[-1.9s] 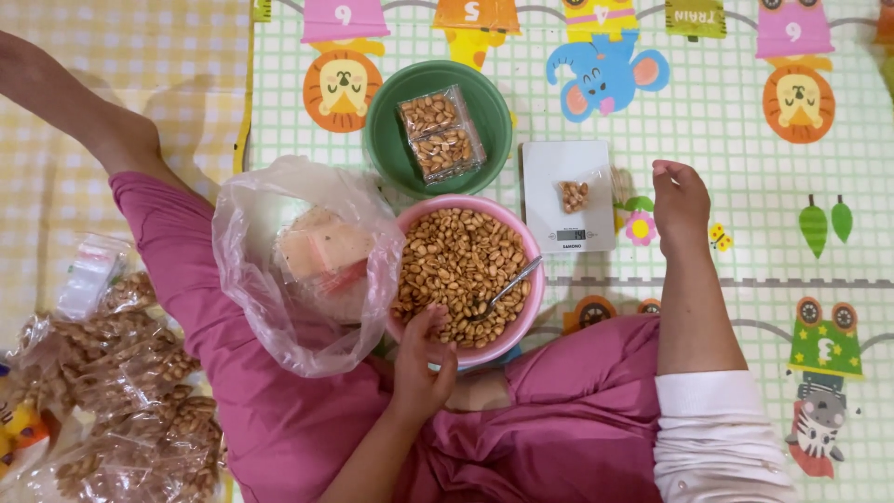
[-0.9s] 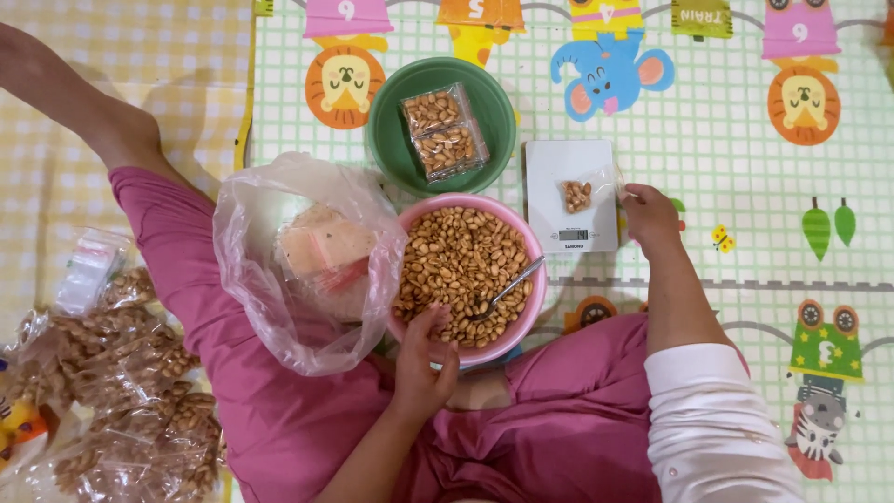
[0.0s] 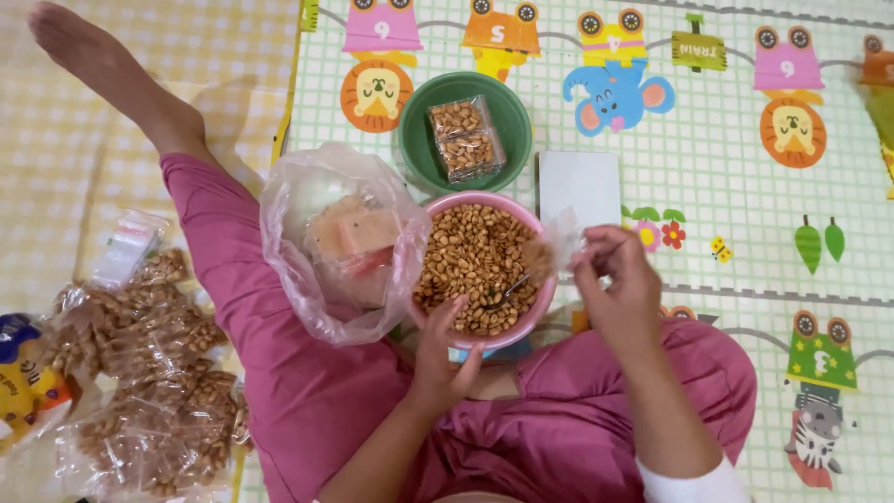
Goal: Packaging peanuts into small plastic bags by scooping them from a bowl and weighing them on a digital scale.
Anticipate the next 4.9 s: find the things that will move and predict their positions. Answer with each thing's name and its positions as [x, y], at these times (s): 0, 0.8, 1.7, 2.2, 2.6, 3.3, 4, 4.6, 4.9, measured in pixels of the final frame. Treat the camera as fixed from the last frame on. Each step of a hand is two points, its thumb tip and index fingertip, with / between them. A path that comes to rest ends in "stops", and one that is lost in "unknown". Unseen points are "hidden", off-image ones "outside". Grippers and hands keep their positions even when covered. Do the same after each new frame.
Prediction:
small clear plastic bag of peanuts: [546, 251] [460, 340] [465, 337] [431, 311] [419, 307] [427, 309] stops
metal spoon: [513, 288] [513, 288] [513, 288] [518, 279] [520, 284] [522, 274] [525, 282] [521, 265] [510, 268]
left hand: [488, 345]/[459, 298] [476, 338]/[464, 302] [483, 347]/[471, 310] [443, 323]/[433, 289] [429, 316]/[419, 282] [442, 322]/[423, 285] stops
right hand: [582, 259]/[590, 234] [467, 336]/[467, 318] [479, 336]/[475, 325] [538, 267]/[541, 245] [545, 266]/[553, 254] [543, 251]/[531, 257] [557, 254]/[546, 266] [550, 248]/[543, 251] [531, 257]/[526, 258]

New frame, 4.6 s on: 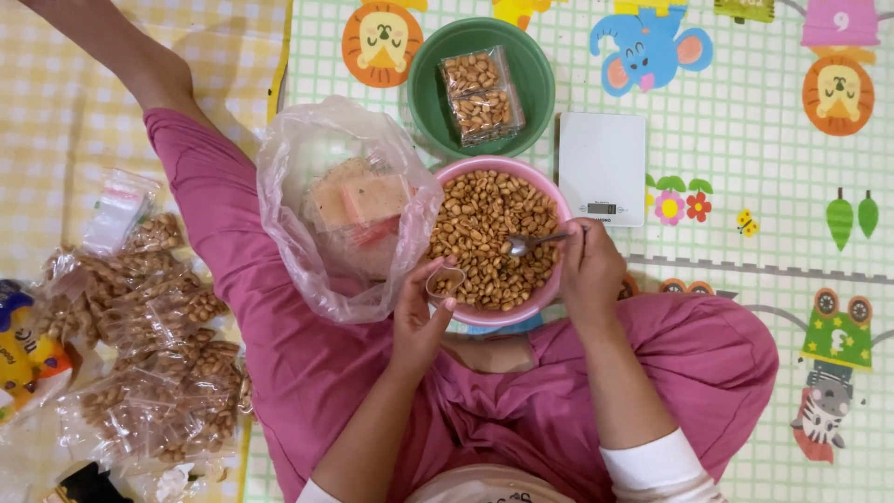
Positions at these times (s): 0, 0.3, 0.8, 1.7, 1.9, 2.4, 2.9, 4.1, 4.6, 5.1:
small clear plastic bag of peanuts: [443, 284] [445, 282] [451, 286] [473, 283] [471, 280] [475, 282] [449, 273] [453, 278] [455, 278] [472, 286]
metal spoon: [538, 240] [527, 243] [533, 246] [543, 243] [535, 261] [516, 275] [558, 229] [541, 235] [546, 236] [532, 270]
left hand: [456, 298]/[439, 259] [461, 299]/[440, 258] [469, 303]/[449, 259] [491, 297]/[476, 257] [493, 294]/[476, 255] [493, 291]/[479, 257] [464, 288]/[450, 256] [465, 291]/[450, 261] [470, 292]/[453, 260] [489, 295]/[476, 262]
right hand: [571, 224]/[563, 227] [551, 232]/[545, 234] [581, 226]/[565, 233] [607, 223]/[587, 225] [604, 236]/[583, 242] [531, 268]/[517, 266] [621, 228]/[601, 226] [586, 225]/[570, 229] [605, 224]/[585, 226] [589, 246]/[569, 251]

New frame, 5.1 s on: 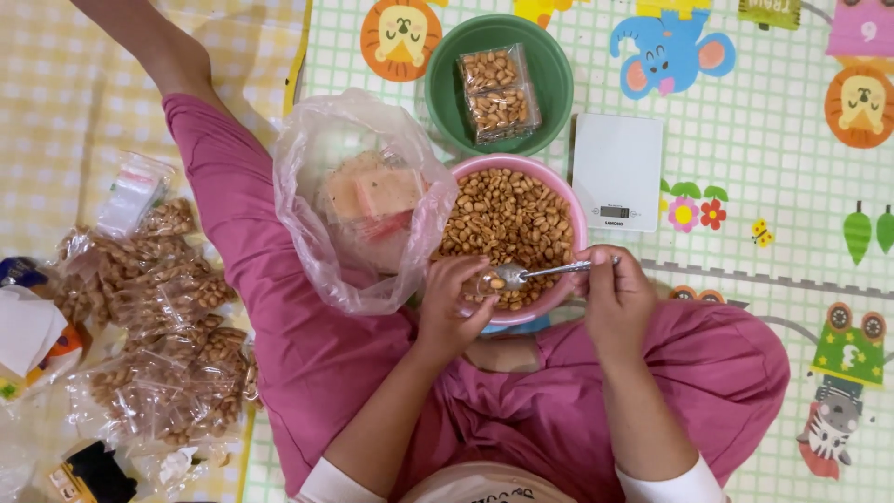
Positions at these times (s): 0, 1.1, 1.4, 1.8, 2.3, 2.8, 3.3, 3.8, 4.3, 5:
small clear plastic bag of peanuts: [481, 286] [456, 275] [454, 270] [455, 273] [455, 273] [454, 273] [458, 274] [465, 278] stops
metal spoon: [542, 272] [557, 236] [549, 236] [549, 238] [547, 238] [534, 241] [541, 240] [546, 239] [542, 243] [537, 238]
left hand: [498, 296]/[486, 262] [470, 290]/[452, 256] [471, 290]/[450, 250] [467, 292]/[444, 245] [464, 290]/[448, 249] [465, 292]/[449, 251] [468, 292]/[450, 249] [485, 300]/[461, 254] stops
right hand: [601, 251]/[581, 255] [608, 231]/[590, 231] [589, 230]/[576, 232] [599, 229]/[580, 233] [597, 229]/[578, 234] [564, 233]/[552, 235] [597, 231]/[579, 233] [587, 228]/[573, 234] [589, 231]/[573, 236] [582, 224]/[563, 229]

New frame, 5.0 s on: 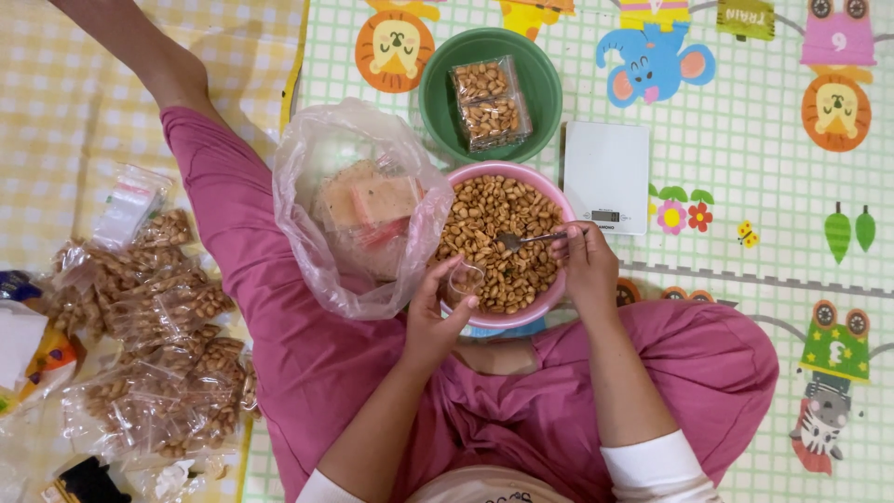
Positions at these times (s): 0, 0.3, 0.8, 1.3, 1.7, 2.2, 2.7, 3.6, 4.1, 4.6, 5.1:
small clear plastic bag of peanuts: [464, 282] [464, 282] [470, 285] [477, 286] [448, 274] [458, 295] [483, 301] [490, 285] [479, 281] [477, 293] [656, 165]
metal spoon: [532, 240] [535, 240] [545, 246] [513, 283] [543, 244] [536, 279] [555, 260] stops
left hand: [482, 303]/[460, 259] [482, 301]/[460, 258] [492, 306]/[469, 260] [491, 299]/[472, 262] [456, 285]/[444, 251] [439, 280]/[450, 241] [486, 315]/[493, 273] [485, 300]/[485, 287] [483, 300]/[478, 284] [488, 309]/[480, 278] [480, 303]/[471, 268]
right hand: [576, 227]/[558, 232] [584, 228]/[566, 232] [609, 230]/[588, 235] [545, 279]/[529, 278] [615, 246]/[592, 247] [583, 263]/[591, 260] [499, 312]/[491, 306] [507, 285]/[504, 277] [499, 287]/[495, 282] [495, 302]/[495, 292] [680, 166]/[686, 166]

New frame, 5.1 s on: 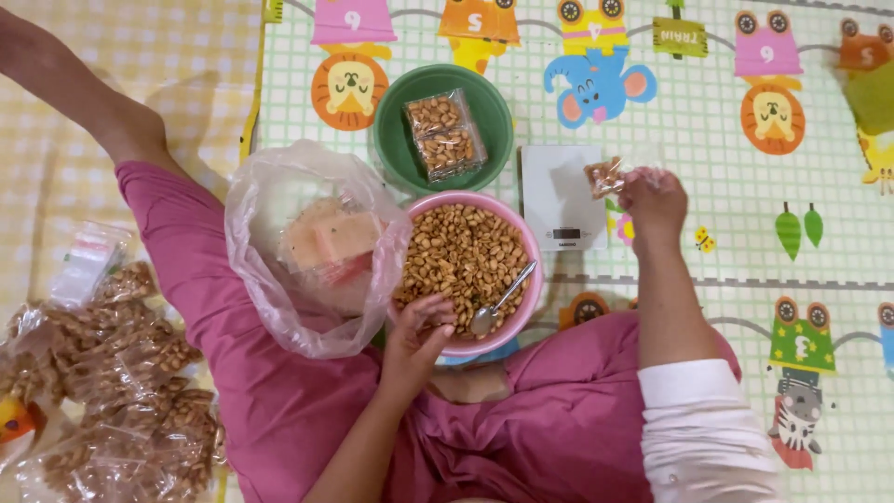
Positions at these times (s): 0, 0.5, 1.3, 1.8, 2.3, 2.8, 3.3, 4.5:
small clear plastic bag of peanuts: [609, 177] [575, 195] [577, 194] [577, 194] [574, 186] [468, 303] [423, 316] [417, 305]
metal spoon: [501, 300] [501, 300] [501, 300] [501, 300] [501, 300] [501, 300] [496, 300] [492, 269]
left hand: [452, 327]/[441, 293] [450, 324]/[440, 292] [453, 324]/[445, 293] [453, 324]/[445, 293] [452, 322]/[443, 291] [468, 353]/[422, 282] [452, 350]/[417, 283] [423, 316]/[414, 290]
right hand: [633, 176]/[638, 176] [604, 187]/[616, 188] [636, 183]/[645, 184] [624, 190]/[630, 189] [607, 182]/[606, 180] [507, 298]/[507, 287] [526, 269]/[538, 250] [537, 247]/[536, 242]

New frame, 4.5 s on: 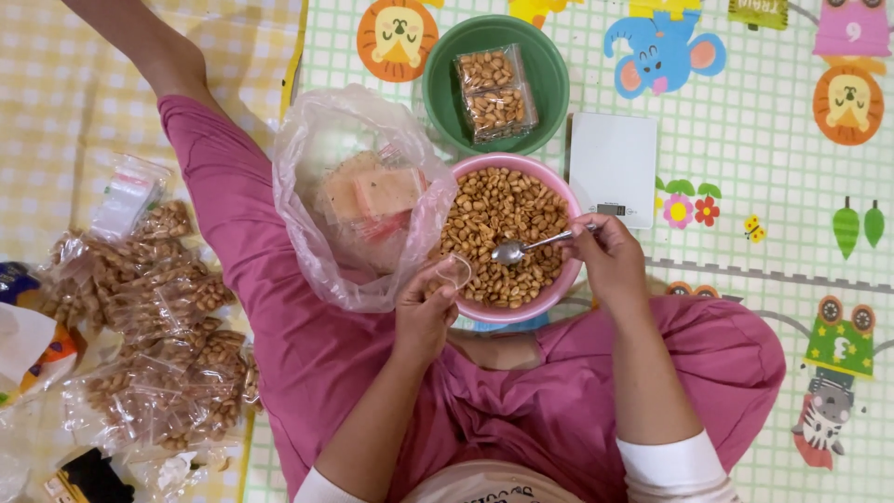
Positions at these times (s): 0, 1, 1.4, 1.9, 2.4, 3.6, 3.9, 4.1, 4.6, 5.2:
small clear plastic bag of peanuts: [447, 277] [444, 271] [449, 277] [446, 279] [444, 280] [653, 169] [608, 178] stops
metal spoon: [536, 245] [502, 226] [513, 227] [508, 264] [543, 246] [542, 259] stops
left hand: [454, 287]/[446, 261] [447, 282]/[441, 260] [473, 291]/[451, 260] [475, 291]/[448, 256] [475, 294]/[442, 253] [490, 310]/[459, 252] [486, 302]/[461, 253] stops
right hand: [578, 230]/[577, 224] [535, 227]/[526, 222] [559, 224]/[547, 221] [564, 255]/[553, 251] [600, 231]/[586, 233] [673, 170]/[669, 168] [631, 173]/[635, 171] [656, 174]/[660, 176] [687, 174]/[690, 177] [674, 177]/[677, 178]

